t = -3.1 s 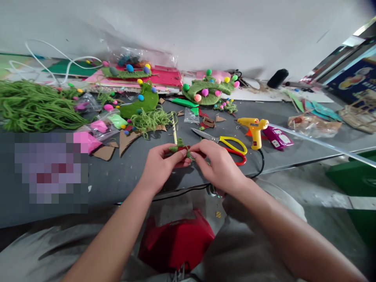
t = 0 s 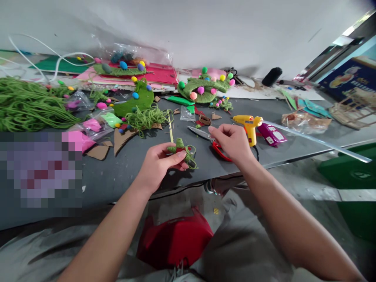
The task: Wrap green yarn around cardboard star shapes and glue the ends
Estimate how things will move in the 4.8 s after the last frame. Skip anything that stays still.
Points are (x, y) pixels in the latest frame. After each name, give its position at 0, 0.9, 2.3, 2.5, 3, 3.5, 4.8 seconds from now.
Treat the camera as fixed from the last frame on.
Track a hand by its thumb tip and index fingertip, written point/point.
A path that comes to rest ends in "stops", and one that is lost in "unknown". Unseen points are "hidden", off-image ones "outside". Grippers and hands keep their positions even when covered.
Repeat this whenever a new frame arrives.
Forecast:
red cardboard star wrapped in green yarn: (182, 151) (177, 147) (179, 150) (181, 151) (187, 157) (182, 150) (186, 152)
left hand: (189, 153)/(186, 154) (185, 150)/(183, 150) (187, 152)/(184, 152) (190, 155)/(187, 154) (196, 160)/(193, 162) (192, 153)/(189, 152) (195, 157)/(192, 157)
right hand: (208, 129)/(212, 138) (190, 156)/(185, 158) (193, 154)/(185, 157) (193, 154)/(188, 157) (197, 152)/(195, 154) (196, 156)/(190, 159) (196, 157)/(194, 159)

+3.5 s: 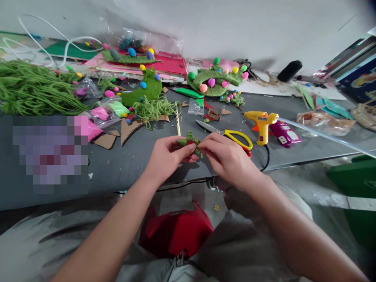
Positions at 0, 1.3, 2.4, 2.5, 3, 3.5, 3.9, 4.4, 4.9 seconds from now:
left hand: (201, 147)/(197, 146) (204, 152)/(200, 151) (199, 149)/(197, 147) (199, 149)/(196, 146) (201, 150)/(197, 147) (199, 143)/(193, 141) (198, 144)/(193, 142) (196, 142)/(192, 141) (201, 152)/(197, 149)
right hand: (204, 150)/(198, 153) (204, 152)/(202, 154) (204, 149)/(204, 153) (209, 144)/(209, 148) (214, 136)/(211, 132) (203, 149)/(196, 150) (211, 145)/(204, 133) (202, 145)/(196, 146) (204, 147)/(194, 149)

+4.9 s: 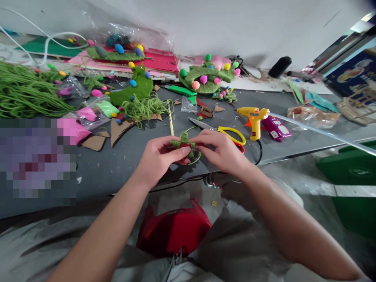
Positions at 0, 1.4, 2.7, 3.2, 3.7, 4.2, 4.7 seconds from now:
red cardboard star wrapped in green yarn: (185, 144) (182, 141) (186, 144) (192, 153) (188, 145) (183, 142) (189, 150)
left hand: (193, 150)/(190, 147) (190, 146)/(186, 144) (193, 150)/(193, 151) (200, 160)/(198, 158) (196, 148)/(195, 146) (191, 144)/(189, 144) (199, 155)/(195, 154)
right hand: (197, 145)/(187, 147) (226, 124)/(222, 125) (197, 150)/(192, 152) (197, 152)/(200, 151) (194, 146)/(193, 148) (197, 153)/(189, 152) (198, 148)/(197, 150)

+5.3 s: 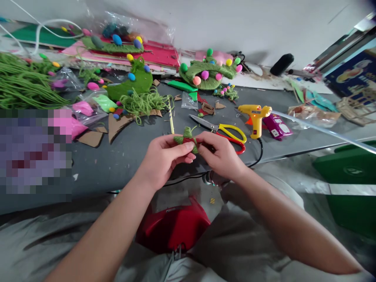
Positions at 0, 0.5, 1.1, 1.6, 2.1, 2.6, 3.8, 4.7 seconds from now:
red cardboard star wrapped in green yarn: (188, 141) (184, 143) (192, 150) (187, 138) (187, 144) (193, 150) (193, 147) (190, 152)
left hand: (198, 146)/(195, 144) (191, 148)/(190, 149) (204, 156)/(200, 155) (200, 141)/(194, 140) (195, 149)/(193, 153) (203, 155)/(198, 158) (203, 154)/(200, 152) (202, 160)/(196, 161)
right hand: (197, 145)/(192, 149) (196, 151)/(190, 152) (200, 145)/(201, 147) (199, 149)/(195, 153) (198, 148)/(193, 150) (206, 147)/(202, 148) (199, 144)/(198, 149) (197, 149)/(198, 150)

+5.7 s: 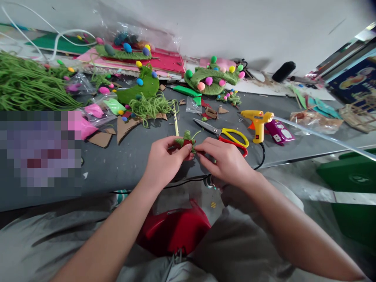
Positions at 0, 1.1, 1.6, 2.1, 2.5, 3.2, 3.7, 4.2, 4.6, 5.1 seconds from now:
red cardboard star wrapped in green yarn: (187, 143) (201, 160) (199, 154) (192, 142) (191, 143) (198, 149) (193, 143) (196, 145) (199, 148) (191, 141)
left hand: (199, 146)/(193, 145) (211, 167)/(204, 168) (210, 161)/(207, 159) (202, 146)/(198, 142) (198, 147)/(195, 146) (204, 156)/(202, 152) (199, 147)/(199, 142) (202, 150)/(200, 148) (206, 153)/(203, 153) (198, 145)/(197, 141)
right hand: (201, 156)/(194, 154) (213, 161)/(213, 163) (203, 151)/(208, 150) (201, 147)/(200, 148) (203, 153)/(197, 153) (209, 145)/(208, 148) (202, 149)/(200, 152) (206, 150)/(201, 154) (205, 146)/(207, 147) (199, 148)/(196, 151)

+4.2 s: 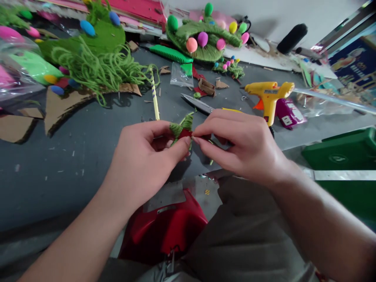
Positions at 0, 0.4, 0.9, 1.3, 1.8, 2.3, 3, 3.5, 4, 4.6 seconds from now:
red cardboard star wrapped in green yarn: (184, 133) (189, 138) (175, 126) (179, 128) (184, 132) (183, 131) (180, 129) (182, 128) (175, 124) (179, 126)
left hand: (195, 140)/(192, 137) (201, 145)/(197, 145) (187, 132)/(186, 126) (188, 132)/(189, 129) (192, 138)/(192, 138) (191, 136)/(189, 137) (189, 132)/(188, 132) (190, 134)/(188, 129) stops
right hand: (201, 140)/(194, 147) (199, 133)/(203, 135) (190, 137)/(186, 143) (196, 144)/(191, 148) (205, 135)/(203, 139) (220, 121)/(223, 127) (316, 63)/(312, 78) (223, 130)/(214, 110) (196, 142)/(188, 144) (210, 134)/(202, 133)

